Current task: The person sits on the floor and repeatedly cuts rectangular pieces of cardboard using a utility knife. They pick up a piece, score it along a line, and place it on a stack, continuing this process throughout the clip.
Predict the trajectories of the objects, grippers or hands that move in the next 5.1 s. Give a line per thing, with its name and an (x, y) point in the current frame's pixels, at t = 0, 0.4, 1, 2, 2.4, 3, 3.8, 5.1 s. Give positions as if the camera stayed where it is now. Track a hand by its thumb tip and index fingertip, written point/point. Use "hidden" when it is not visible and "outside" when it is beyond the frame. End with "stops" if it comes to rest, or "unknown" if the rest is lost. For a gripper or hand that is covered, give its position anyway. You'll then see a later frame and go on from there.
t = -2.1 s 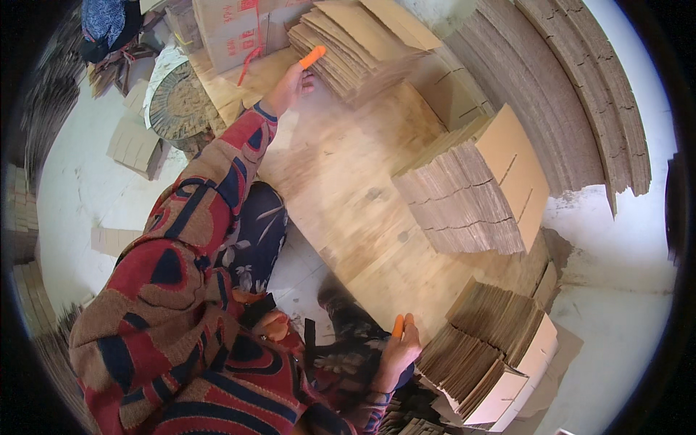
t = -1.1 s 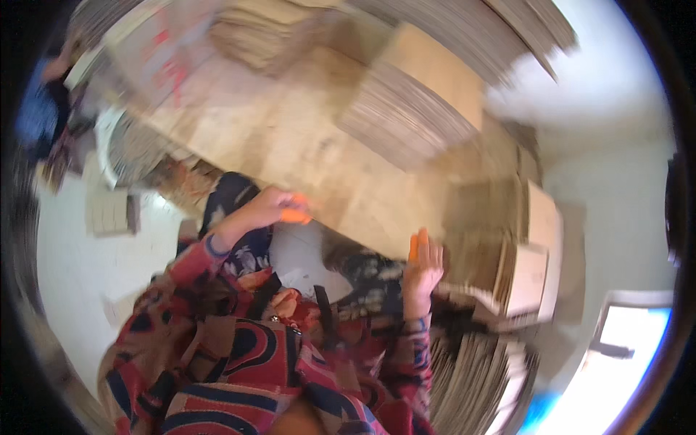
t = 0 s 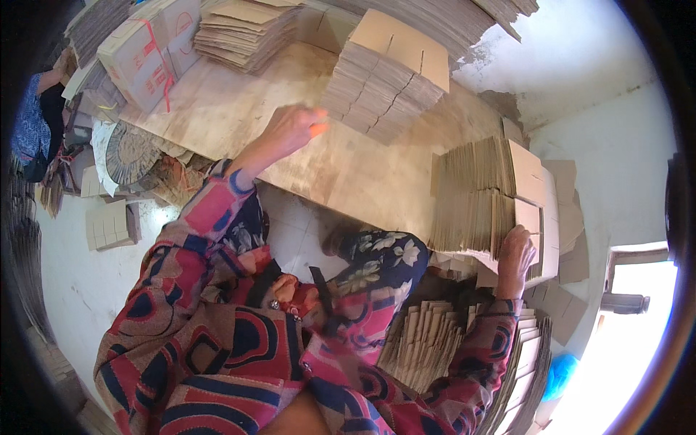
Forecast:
long two-slot cardboard sheet: (402, 46) (402, 46) (393, 51) (411, 154) (362, 186) (362, 187) (367, 182) (341, 184)
single-slot cardboard sheet: (527, 231) (527, 231) (519, 224) (562, 175) (476, 165) (446, 167) (383, 190) (363, 212)
single-slot cardboard sheet: hidden hidden hidden (511, 236) (511, 236) (511, 236) (511, 236) (437, 167)
left hand: (324, 130)/(323, 116) (386, 72)/(394, 47) (378, 62)/(378, 55) (369, 161)/(391, 149) (357, 171)/(360, 167) (361, 172)/(362, 168) (360, 171)/(362, 166) (331, 170)/(332, 164)
right hand: (516, 232)/(515, 234) (512, 233)/(516, 230) (496, 229)/(518, 226) (587, 225)/(609, 208) (531, 170)/(543, 142) (492, 157)/(497, 153) (411, 197)/(440, 168) (493, 178)/(517, 141)

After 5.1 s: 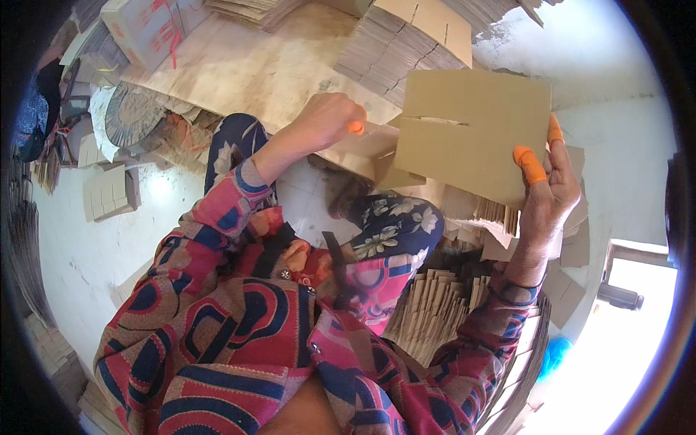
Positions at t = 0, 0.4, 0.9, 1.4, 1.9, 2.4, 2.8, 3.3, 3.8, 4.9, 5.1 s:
long two-slot cardboard sheet: (371, 141) (354, 139) (386, 126) (362, 134) (351, 107) (192, 67) (196, 59) stops
single-slot cardboard sheet: (396, 171) (389, 176) (356, 138) (353, 141) (324, 106) (176, 80) (174, 75) (180, 78) stops
single-slot cardboard sheet: (473, 133) (428, 120) (406, 130) (388, 132) (380, 113) (206, 53) stops
single-slot cardboard sheet: hidden (534, 206) (534, 206) (534, 206) (534, 206) (534, 206) (534, 206) (536, 203) (548, 152) (551, 142) (550, 142)
long two-slot cardboard sheet: (428, 22) (428, 22) (428, 22) (428, 22) (428, 22) (428, 22) (428, 22) (428, 22) (428, 22) outside (411, 3)
left hand: (355, 127)/(356, 122) (352, 122)/(356, 121) (358, 124)/(358, 119) (350, 120)/(384, 92) (319, 111)/(332, 101) (210, 93)/(209, 78) (205, 88)/(197, 75) (231, 85)/(224, 74) (386, 45)/(391, 22) (442, 5)/outside (412, 9)/(418, 3)
right hand: (526, 151)/(549, 120) (471, 122)/(489, 85) (372, 157)/(389, 121) (386, 150)/(410, 124) (402, 146)/(396, 119) (450, 197)/(457, 181) (518, 213)/(538, 215) (516, 214)/(516, 221) (561, 199)/(573, 190) (557, 202)/(569, 198) (556, 205)/(569, 201)

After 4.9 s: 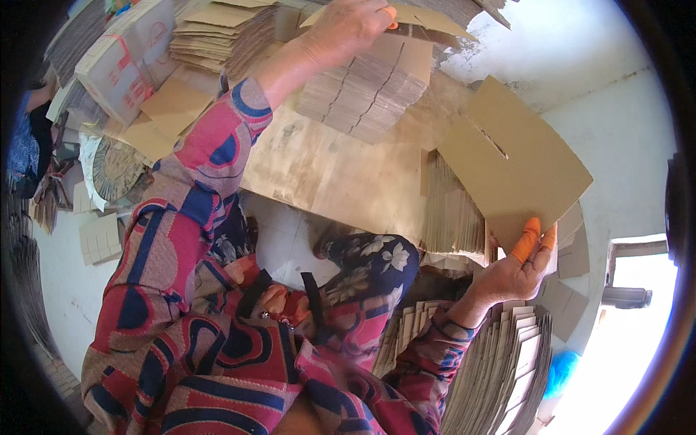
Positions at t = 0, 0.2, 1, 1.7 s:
single-slot cardboard sheet: (514, 165) (509, 161) (471, 170) (386, 161)
long two-slot cardboard sheet: (391, 16) (355, 33) (327, 177) (324, 178)
left hand: (383, 29)/(389, 18) (354, 40)/(360, 32) (314, 170)/(313, 161) (323, 170)/(321, 166)
right hand: (534, 227)/(549, 219) (533, 231)/(548, 223) (519, 232)/(538, 217) (430, 166)/(440, 148)

